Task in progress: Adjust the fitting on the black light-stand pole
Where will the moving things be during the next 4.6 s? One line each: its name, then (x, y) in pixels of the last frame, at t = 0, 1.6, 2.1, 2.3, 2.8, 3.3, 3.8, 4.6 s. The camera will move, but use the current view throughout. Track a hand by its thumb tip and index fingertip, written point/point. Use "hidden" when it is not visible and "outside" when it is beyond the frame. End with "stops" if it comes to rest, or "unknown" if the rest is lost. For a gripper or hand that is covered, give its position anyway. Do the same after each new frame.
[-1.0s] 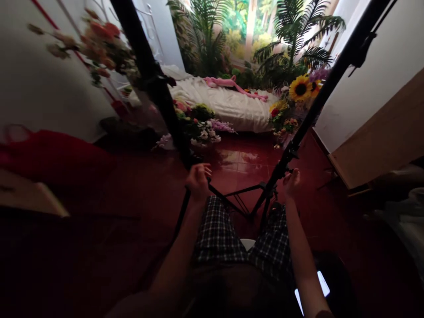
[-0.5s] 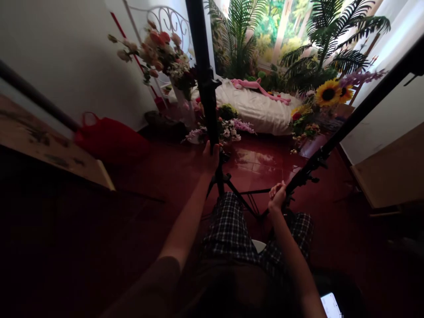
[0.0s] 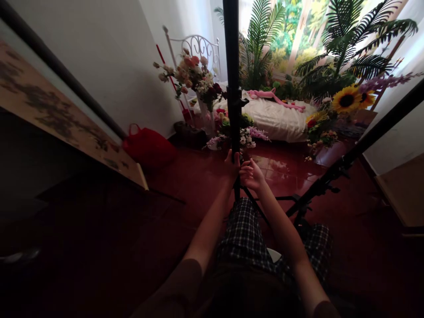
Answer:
black light stand: (235, 115) (238, 114) (238, 118) (237, 119) (238, 121) (236, 128) (236, 125) (236, 122)
right hand: (249, 160)/(249, 167) (228, 121)/(241, 103) (228, 144)/(234, 133) (228, 146)/(234, 135) (234, 157)/(238, 143) (252, 173)/(248, 160) (246, 162)/(247, 169) (280, 186)/(278, 192)

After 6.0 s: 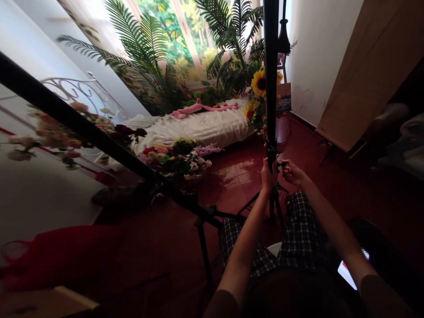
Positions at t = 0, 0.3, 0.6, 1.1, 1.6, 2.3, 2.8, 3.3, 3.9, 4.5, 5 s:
black light stand: (272, 124) (271, 124) (271, 124) (271, 123) (271, 124) (272, 126) (272, 125) (272, 126) (271, 126) (269, 137) (269, 137)
left hand: (274, 162)/(272, 160) (274, 161)/(272, 159) (274, 161)/(272, 159) (274, 162)/(272, 159) (275, 162)/(271, 156) (274, 161)/(272, 157) (274, 161)/(272, 158) (274, 161)/(272, 158) (274, 161)/(272, 158) (218, 222)/(223, 220) (169, 193)/(175, 187)

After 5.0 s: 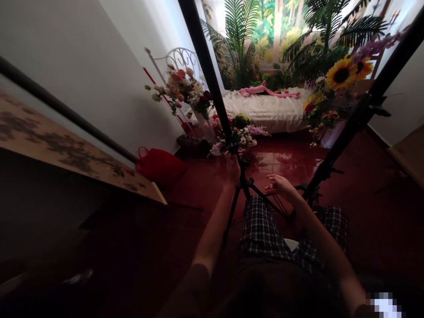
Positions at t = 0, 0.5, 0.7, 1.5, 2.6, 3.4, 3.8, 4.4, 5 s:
black light stand: (225, 124) (224, 124) (225, 125) (224, 122) (222, 123) (222, 121) (222, 123) (225, 125) (231, 135)
left hand: (233, 155)/(235, 152) (237, 156)/(237, 156) (236, 157)/(237, 156) (235, 158)/(236, 157) (223, 125)/(229, 126) (224, 125)/(230, 130) (226, 125)/(230, 130) (238, 146)/(225, 140) (327, 141)/(323, 138)
right hand: (269, 178)/(266, 178) (249, 166)/(251, 169) (249, 163)/(253, 169) (247, 168)/(254, 170) (248, 172)/(243, 162) (244, 159)/(250, 171) (252, 168)/(250, 174) (340, 180)/(334, 179) (345, 183)/(339, 183)

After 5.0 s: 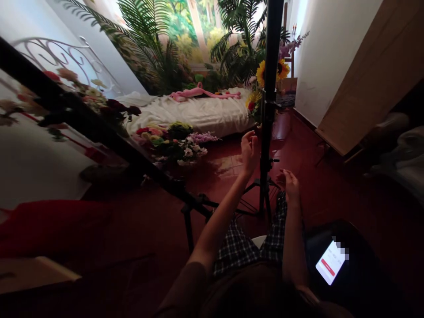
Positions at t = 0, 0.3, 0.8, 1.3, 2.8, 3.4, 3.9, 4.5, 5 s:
left hand: (254, 137)/(254, 134) (256, 151)/(268, 155) (269, 154)/(267, 154) (270, 153)/(267, 155) (270, 154)/(264, 148) (270, 154)/(265, 149) (270, 154)/(265, 149) (269, 154)/(267, 152) (247, 197)/(251, 199)
right hand: (283, 170)/(280, 171) (279, 167)/(274, 170) (275, 152)/(276, 165) unknown

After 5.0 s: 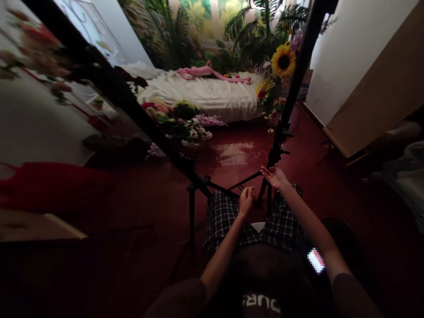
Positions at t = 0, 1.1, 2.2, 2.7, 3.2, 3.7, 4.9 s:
black light stand: (146, 124) (136, 106) (136, 107) (139, 110) (145, 114) (146, 116) (154, 119)
left hand: (252, 184)/(255, 187) (171, 142)/(175, 144) (173, 143)/(176, 146) unknown
right hand: (270, 169)/(271, 167) (191, 157)/(186, 154) (62, 65)/(115, 78) (136, 143)/(143, 127) (159, 148)/(147, 124) (196, 166)/(189, 158) unknown

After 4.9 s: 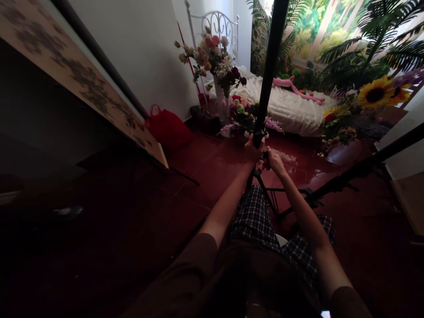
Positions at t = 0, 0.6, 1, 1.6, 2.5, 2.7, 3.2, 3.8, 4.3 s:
black light stand: (381, 156) (381, 156) (381, 156) (381, 152) (385, 150) (387, 148) (393, 150) (391, 151) (388, 151)
left hand: (264, 138)/(260, 139) (254, 163)/(252, 159) (328, 181)/(325, 176) (348, 179)/(344, 176) (348, 178)/(343, 176) (348, 178)/(343, 176) (350, 178)/(345, 176) (382, 152)/(379, 151) (386, 154)/(381, 152)

